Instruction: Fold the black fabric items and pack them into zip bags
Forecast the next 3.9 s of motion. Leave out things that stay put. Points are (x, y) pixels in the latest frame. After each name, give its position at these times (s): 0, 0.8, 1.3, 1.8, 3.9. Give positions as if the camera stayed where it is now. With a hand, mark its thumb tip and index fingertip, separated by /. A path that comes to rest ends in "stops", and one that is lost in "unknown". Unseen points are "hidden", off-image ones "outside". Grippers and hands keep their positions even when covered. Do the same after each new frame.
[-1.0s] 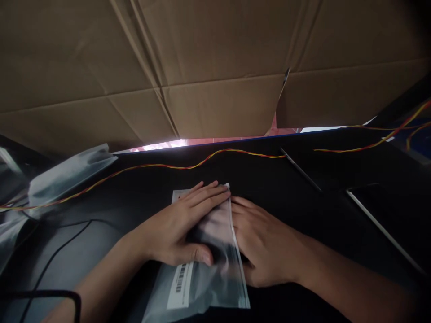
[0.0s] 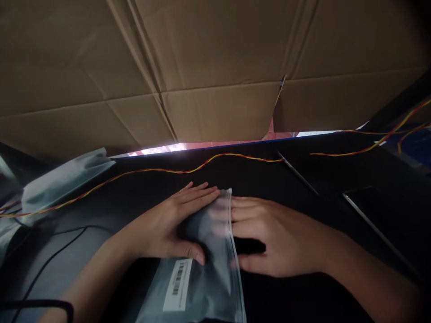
translucent zip bag with barcode label: (199, 269) (198, 270) (204, 287) (196, 284) outside
black fabric item: hidden (203, 261) (204, 281) (196, 279) hidden
left hand: (203, 269)/(221, 192) (203, 277)/(218, 192) (216, 214)/(224, 195) (196, 192)/(196, 189) (181, 315)/(215, 282)

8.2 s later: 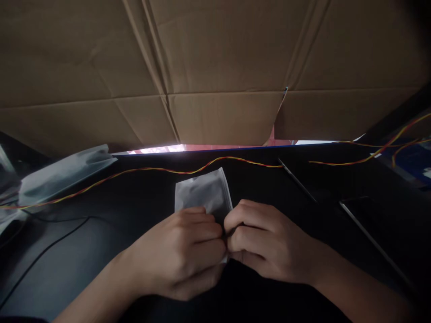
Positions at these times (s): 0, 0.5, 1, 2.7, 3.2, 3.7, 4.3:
translucent zip bag with barcode label: (199, 220) (198, 234) (224, 253) (52, 249) stops
black fabric item: (201, 215) (200, 230) (221, 249) (246, 225) (233, 220) (225, 201) (219, 224)
left hand: (222, 253)/(208, 274) (209, 270)/(197, 319) (247, 297)/(235, 300) unknown
right hand: (226, 246)/(236, 262) (231, 217)/(232, 229) (248, 192)/(241, 187) (251, 202)/(238, 183) (250, 193)/(244, 177) (293, 174)/(275, 154) (249, 240)/(248, 243)

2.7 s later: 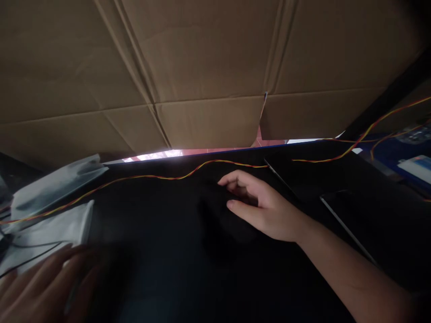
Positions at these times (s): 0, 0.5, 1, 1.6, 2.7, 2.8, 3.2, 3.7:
black fabric item: (226, 224) (217, 220) (211, 203) (205, 225) (195, 236) (195, 236) (205, 240) (213, 245)
right hand: (231, 202)/(218, 186) (232, 194)/(226, 180) (273, 174)/(255, 156) (233, 238)/(231, 241) (222, 227)/(214, 205) (222, 222)/(214, 205) (218, 213)/(215, 187) (217, 231)/(218, 186)

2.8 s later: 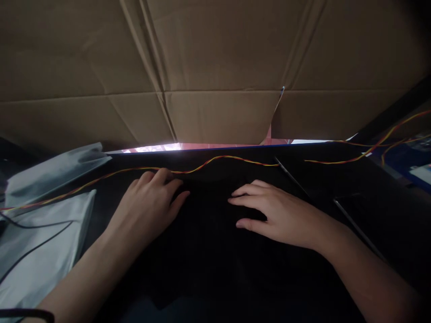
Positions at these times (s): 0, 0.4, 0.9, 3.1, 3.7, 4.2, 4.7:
black fabric item: (205, 233) (217, 238) (225, 243) (216, 226) (226, 222) (222, 228) (234, 233)
left hand: (185, 190)/(183, 183) (218, 238)/(221, 192) (196, 310)/(224, 203) (164, 238)/(174, 225) (206, 234)/(193, 241) (188, 230)/(180, 233) (222, 280)/(216, 235)
right hand: (236, 220)/(226, 201) (230, 210)/(225, 182) (230, 229)/(229, 182) (269, 228)/(263, 222) (267, 186)/(272, 192) (271, 213)/(288, 211) unknown

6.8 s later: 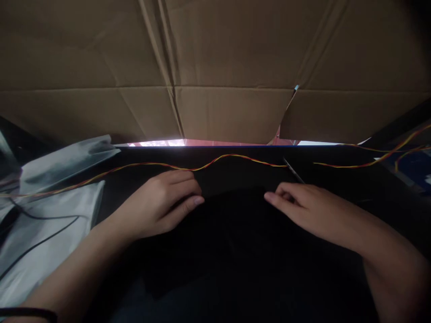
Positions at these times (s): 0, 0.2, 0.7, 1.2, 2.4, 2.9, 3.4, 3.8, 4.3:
translucent zip bag with barcode label: (53, 238) (53, 238) (53, 238) (53, 238) (74, 249) (217, 264) (167, 252) (138, 243) (168, 246)
black fabric item: (219, 238) (218, 239) (224, 236) (218, 232) (223, 244) (246, 257) (246, 257) (220, 250) (254, 182)
left hand: (200, 199)/(197, 205) (198, 193)/(193, 202) (207, 200)/(198, 210) (210, 200)/(205, 189) (111, 258)/(115, 214) (215, 225)/(211, 246) (119, 192)/(125, 226) (148, 188)/(126, 215) (186, 196)/(171, 214)
right hand: (262, 196)/(275, 205) (259, 214)/(276, 217) (247, 208)/(261, 201) (240, 210)/(234, 201) (247, 200)/(242, 206) (236, 220)/(230, 229) (230, 230)/(220, 243) (214, 318)/(190, 252) (264, 185)/(257, 165)

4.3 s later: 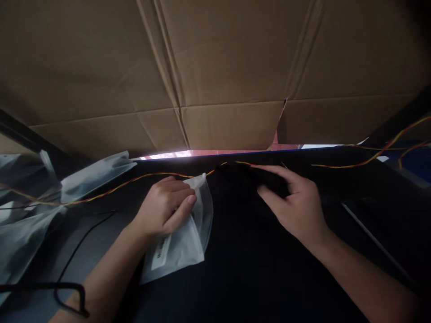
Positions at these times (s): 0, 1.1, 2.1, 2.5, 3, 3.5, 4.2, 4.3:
translucent zip bag with barcode label: (181, 233) (195, 247) (221, 248) (218, 255) (220, 249) (211, 252) (197, 255) (209, 258)
black fabric item: (249, 184) (215, 249) (219, 254) (220, 256) (219, 249) (212, 249) (208, 258) (218, 266)
left hand: (193, 198)/(181, 213) (222, 249)/(233, 194) (225, 216)/(231, 192) (218, 286)/(237, 198) (219, 276)/(236, 194) (222, 216)/(223, 183) (213, 194)/(208, 204) (223, 206)/(215, 216)
right hand: (258, 186)/(250, 169) (207, 272)/(197, 248) unknown

